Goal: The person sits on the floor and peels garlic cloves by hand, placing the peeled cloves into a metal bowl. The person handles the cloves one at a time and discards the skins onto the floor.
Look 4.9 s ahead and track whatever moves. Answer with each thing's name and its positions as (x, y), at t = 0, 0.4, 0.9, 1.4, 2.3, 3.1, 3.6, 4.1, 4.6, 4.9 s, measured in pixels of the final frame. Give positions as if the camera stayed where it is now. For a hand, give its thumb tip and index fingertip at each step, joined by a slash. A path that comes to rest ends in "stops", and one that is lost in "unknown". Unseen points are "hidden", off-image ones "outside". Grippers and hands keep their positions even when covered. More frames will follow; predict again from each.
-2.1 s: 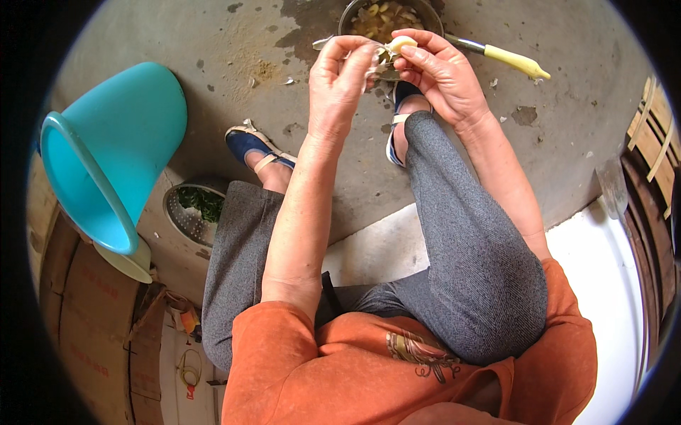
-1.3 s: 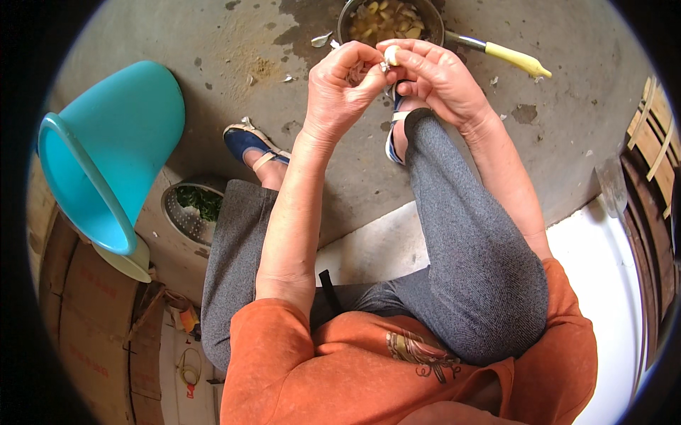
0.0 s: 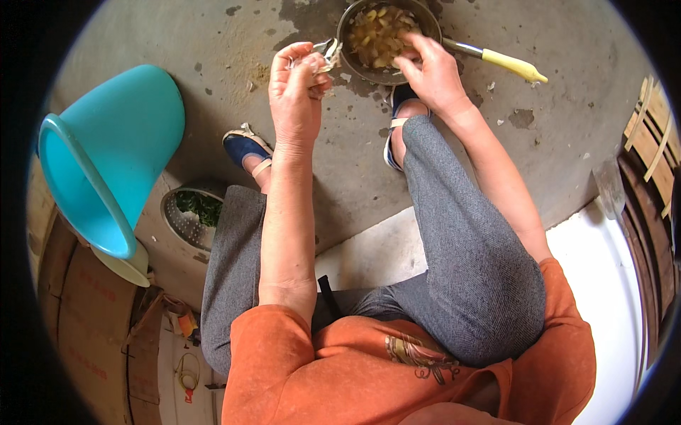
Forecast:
garlic clove: hidden hidden hidden (383, 49) (380, 54) (378, 57) (379, 48) (376, 63) (380, 67) (388, 61)
bunch of garlic skins: (320, 64) (323, 77) (325, 70) (350, 56) (350, 66) (343, 72) (355, 70) (338, 68) (340, 68) (330, 64)
left hand: (310, 59)/(308, 53) (309, 62)/(315, 63) (341, 58)/(336, 58) (372, 47)/(369, 44) (373, 61)/(370, 50) (372, 63)/(369, 63) (343, 56)/(351, 53) (377, 65)/(370, 56) (357, 59)/(359, 61) (352, 62)/(345, 47)
right hand: (396, 57)/(402, 37) (383, 32)/(382, 13) (374, 49)/(374, 37) (400, 43)/(398, 18) (386, 53)/(377, 53) (385, 71)/(379, 51) (393, 52)/(379, 47) (381, 70)/(374, 61) (384, 73)/(375, 60) (392, 69)/(381, 49)

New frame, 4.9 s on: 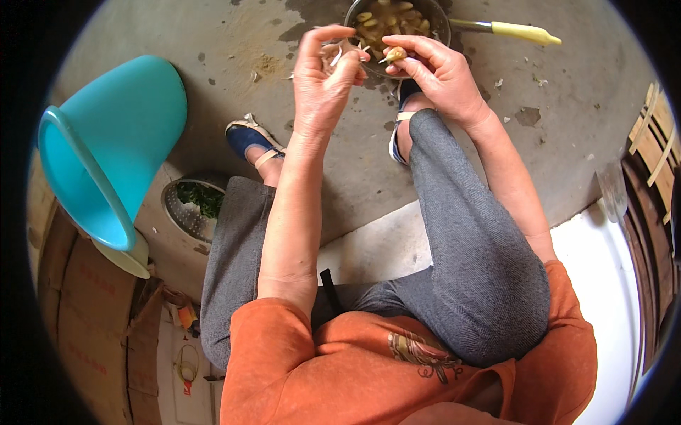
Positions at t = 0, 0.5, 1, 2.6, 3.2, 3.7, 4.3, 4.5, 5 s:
garlic clove: (395, 54) (386, 67) (398, 54) (400, 50) (423, 36) hidden hidden hidden hidden
bunch of garlic skins: (335, 56) (354, 68) (348, 68) (358, 60) (346, 66) (321, 76) (342, 70) (354, 61) (393, 48)
left hand: (358, 54)/(351, 39) (378, 69)/(374, 65) (349, 53)/(356, 54) (380, 56)/(377, 44) (343, 57)/(340, 46) (314, 66)/(312, 57) (340, 55)/(345, 48) (363, 48)/(368, 39) (410, 54)/(407, 41)
right hand: (399, 62)/(387, 42) (396, 75)/(377, 56) (403, 55)/(389, 46) (414, 52)/(399, 40) (433, 38)/(428, 31) (373, 45)/(371, 25) (414, 22)/(385, 23) (416, 23)/(385, 26) (421, 19)/(392, 23)

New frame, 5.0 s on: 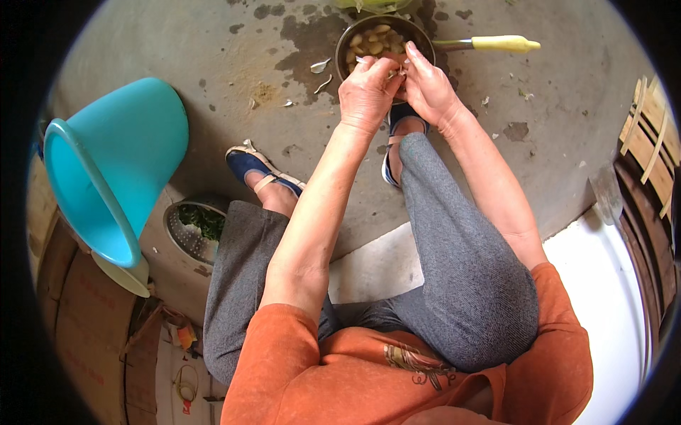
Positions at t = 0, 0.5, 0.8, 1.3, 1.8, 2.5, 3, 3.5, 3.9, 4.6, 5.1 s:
garlic clove: hidden hidden hidden (391, 76) (394, 70) (377, 70) (385, 76) (419, 62) (409, 66) (391, 76) (395, 80)
bunch of garlic skins: (384, 74) (329, 77) (318, 85) (344, 93) (374, 78) (353, 82) (353, 86) (381, 77) (357, 67) (359, 84) (348, 83)
left hand: (400, 80)/(396, 67) (327, 70)/(324, 67) (314, 81)/(315, 76) (348, 78)/(349, 82) (388, 75)/(382, 65) (380, 74)/(375, 68) (379, 78)/(377, 76) (373, 62)/(382, 59) (384, 62)/(385, 56) (381, 77)/(378, 76) (363, 74)/(363, 65)
right hand: (409, 45)/(382, 50) (384, 60)/(392, 31) (367, 59)/(365, 47) (410, 44)/(374, 49) (409, 43)/(389, 39) (385, 76)/(382, 70) (387, 78)/(385, 71) (436, 58)/(415, 60) (422, 65)/(405, 59) (395, 77)/(390, 65) (400, 74)/(381, 70)

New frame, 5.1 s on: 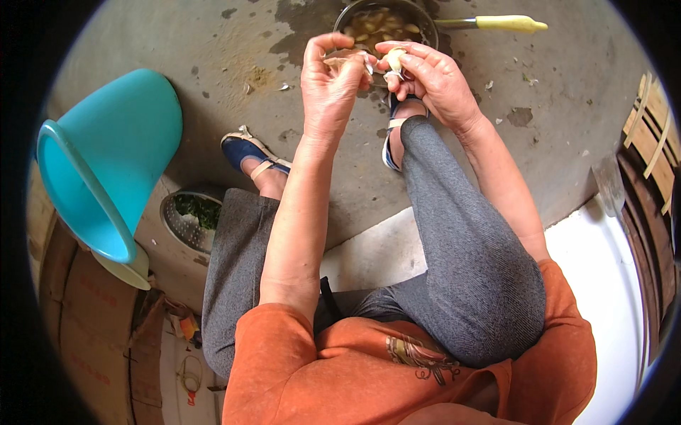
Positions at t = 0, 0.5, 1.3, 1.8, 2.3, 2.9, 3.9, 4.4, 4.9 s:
garlic clove: (395, 61) (388, 68) (386, 57) (397, 48) (390, 53) (400, 51) (387, 61) (383, 65) (390, 75)
bunch of garlic skins: (345, 64) (359, 71) (353, 72) (360, 69) (357, 65) (352, 65) (341, 70) (350, 76) (362, 97)
left hand: (361, 54)/(360, 45) (382, 65)/(377, 61) (362, 61)/(362, 59) (363, 54)/(364, 45) (380, 57)/(379, 56) (363, 61)/(367, 48) (366, 64)/(367, 56) (370, 71)/(363, 66) (379, 94)/(373, 89)
right hand: (401, 54)/(380, 51) (390, 74)/(380, 60) (395, 57)/(388, 51) (412, 45)/(403, 41) (404, 49)/(392, 43) (418, 43)/(392, 46) (405, 63)/(389, 54) (400, 65)/(386, 61) (400, 61)/(396, 58)

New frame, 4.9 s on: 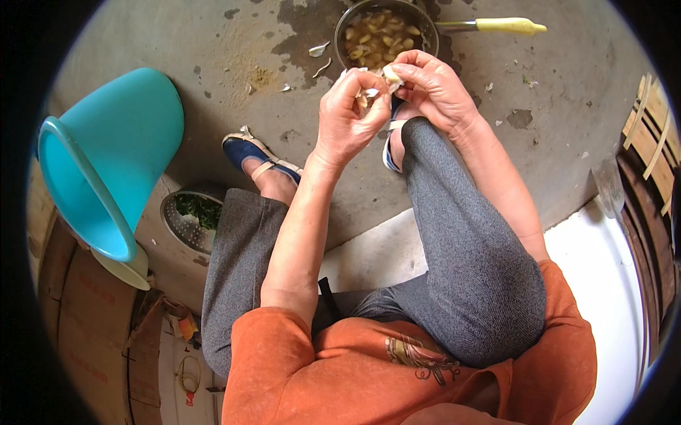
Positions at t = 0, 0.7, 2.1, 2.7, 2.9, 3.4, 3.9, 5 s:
garlic clove: hidden hidden (383, 55) (389, 66) (388, 73) (389, 64) (385, 74) (393, 60)
bunch of garlic skins: (365, 98) (331, 79) (356, 69) (357, 70) (356, 72) (339, 70) (362, 78) (359, 72)
left hand: (381, 94)/(376, 89) (337, 74)/(342, 65) (375, 59)/(378, 62) (383, 68)/(378, 63) (377, 71)/(374, 68) (359, 64)/(359, 61) (381, 76)/(375, 72) (376, 64)/(378, 59)
right hand: (403, 62)/(398, 59) (385, 30)/(386, 26) (390, 62)/(384, 51) (391, 72)/(387, 66) (390, 77)/(385, 70) (397, 68)/(384, 56) (393, 82)/(386, 66) (410, 57)/(393, 55)

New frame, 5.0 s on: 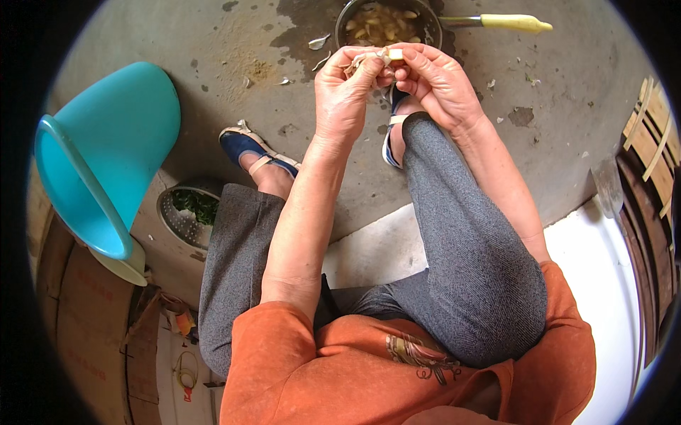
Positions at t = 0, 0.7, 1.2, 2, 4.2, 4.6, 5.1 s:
bunch of garlic skins: (360, 66) (340, 69) (312, 82) (352, 53) (347, 54) (355, 63) (355, 62)
left hand: (378, 58)/(380, 53) (335, 57)/(343, 50) (308, 72)/(314, 68) (374, 50)/(373, 39) (363, 48)/(363, 41) (379, 61)/(378, 57) (376, 57)/(373, 57)
right hand: (412, 51)/(395, 49) (410, 52)/(395, 48) (391, 30)/(390, 9) (416, 19)/(377, 30) (394, 63)/(388, 54) (389, 67)/(386, 61) (397, 64)/(389, 63)

